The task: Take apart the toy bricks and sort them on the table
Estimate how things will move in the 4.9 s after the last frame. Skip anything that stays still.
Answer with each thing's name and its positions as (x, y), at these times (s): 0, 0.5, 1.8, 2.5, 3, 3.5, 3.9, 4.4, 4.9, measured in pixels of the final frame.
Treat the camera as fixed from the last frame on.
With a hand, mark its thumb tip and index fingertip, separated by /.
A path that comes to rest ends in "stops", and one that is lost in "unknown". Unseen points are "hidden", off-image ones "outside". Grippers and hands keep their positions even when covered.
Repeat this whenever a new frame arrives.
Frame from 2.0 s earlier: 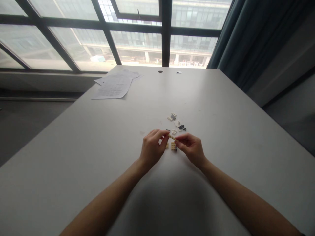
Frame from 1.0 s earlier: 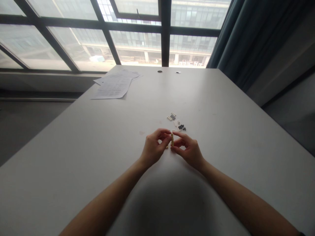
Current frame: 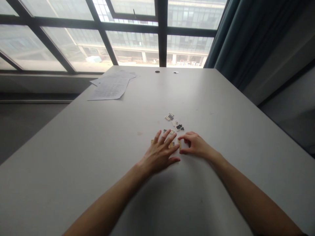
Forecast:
long narrow tan brick: (180, 146) (180, 146) (180, 146) (158, 144) (154, 145) stops
left hand: (179, 159)/(180, 146) (177, 156)/(177, 143) (155, 153)/(156, 139) (154, 151)/(155, 141) (155, 152)/(155, 140) (154, 152)/(155, 139) (154, 153)/(153, 140) (154, 153)/(154, 139) (163, 137)/(167, 129)
right hand: (180, 152)/(178, 141) (180, 148)/(179, 135) (181, 152)/(179, 139) (160, 150)/(160, 140) (154, 151)/(156, 142) (154, 152)/(155, 141) (170, 135)/(171, 128) (188, 130)/(187, 128) (187, 131)/(186, 129)

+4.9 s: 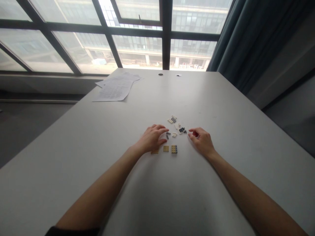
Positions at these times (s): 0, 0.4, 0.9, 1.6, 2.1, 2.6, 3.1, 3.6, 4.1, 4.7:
small gray brick: (169, 134) (168, 133) (167, 132) (166, 130) (171, 135) (178, 140) (177, 141) (177, 139) (177, 142) (177, 142)
left hand: (165, 140)/(169, 132) (166, 136)/(169, 135) (165, 132)/(168, 131) (166, 131)/(166, 131) (177, 142)/(177, 145) (177, 144)/(178, 142) (175, 142)/(176, 146) (175, 141)/(176, 141) (175, 141)/(177, 140) (176, 143)/(178, 142)
right hand: (190, 134)/(189, 132) (190, 134)/(189, 133) (190, 134)/(188, 133) (190, 134)/(189, 133) (178, 144)/(178, 146) (179, 143)/(178, 144) (179, 142)/(178, 143) (179, 141)/(179, 141) (176, 146)/(180, 144) (176, 146)/(178, 141)

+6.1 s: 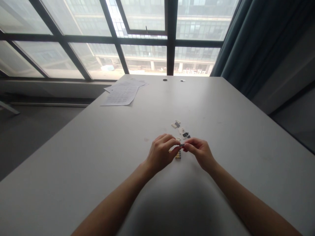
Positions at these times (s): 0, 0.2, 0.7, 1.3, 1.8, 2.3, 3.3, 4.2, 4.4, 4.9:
small gray brick: (182, 146) (182, 145) (182, 144) (182, 143) (182, 143) (182, 143) (182, 144) (186, 153) stops
left hand: (181, 147)/(180, 146) (181, 147)/(181, 145) (179, 145)/(181, 144) (179, 144)/(181, 144) (180, 144)/(181, 143) (179, 144)/(179, 144) (183, 148)/(180, 147) (170, 137)/(169, 139) (165, 135)/(166, 134) (172, 137)/(172, 135)
right hand: (185, 145)/(184, 146) (185, 144)/(184, 146) (184, 144)/(184, 146) (185, 143)/(183, 144) (184, 144)/(183, 143) (185, 143)/(183, 144) (185, 143)/(183, 143) (187, 152)/(184, 152) (188, 155)/(184, 149) (188, 156)/(184, 151)

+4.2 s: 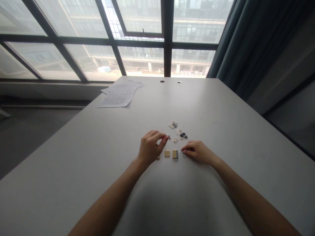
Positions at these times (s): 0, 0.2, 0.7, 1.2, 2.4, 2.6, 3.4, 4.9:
small gray brick: (169, 138) (169, 138) (169, 137) hidden (182, 153) stops
left hand: (167, 137)/(166, 140) (162, 136)/(163, 134) (169, 138)/(169, 135) (177, 145)/(177, 142) (165, 141)/(165, 140) (162, 141)/(162, 140) (164, 140)/(164, 140) (180, 143)/(181, 139)

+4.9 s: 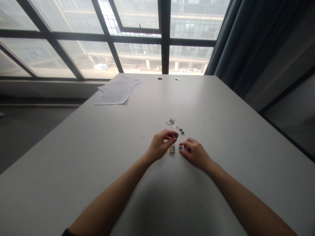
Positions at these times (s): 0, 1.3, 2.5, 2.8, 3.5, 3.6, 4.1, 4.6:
small black brick: (176, 136) hidden (188, 148) stops
left hand: (177, 139)/(178, 135) (179, 149)/(180, 153) (185, 159)/(185, 148) (188, 164)/(188, 148) (186, 158)/(186, 145) (182, 151)/(182, 139) (169, 125)/(167, 117) (169, 123)/(167, 121)
right hand: (182, 151)/(179, 146) (180, 150)/(182, 148) (191, 150)/(187, 147) (191, 150)/(189, 150) (189, 146)/(188, 144) (189, 143)/(189, 142) stops

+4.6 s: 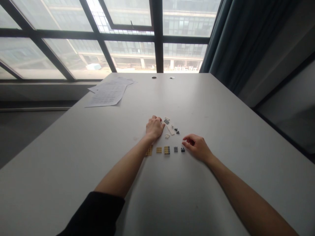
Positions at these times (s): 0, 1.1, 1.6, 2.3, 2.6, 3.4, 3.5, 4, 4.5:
white rectangular plate: (163, 123) (174, 142) (173, 145) (170, 147) (171, 146) (153, 165) (152, 165) (155, 166) (155, 167)
left hand: (164, 123)/(162, 121) (172, 144)/(175, 137) (170, 144)/(172, 141) (169, 146)/(171, 148) (170, 148)/(174, 149) (152, 170)/(151, 168) (152, 170)/(150, 169) (150, 169)/(157, 164) (153, 171)/(156, 164)
right hand: (183, 142)/(183, 142) (176, 146)/(177, 152) (176, 145)/(174, 151) (174, 153)/(173, 152) (173, 152)/(174, 153) (170, 156)/(168, 155) (174, 150)/(174, 149) (186, 135)/(187, 133) (180, 130)/(178, 124)

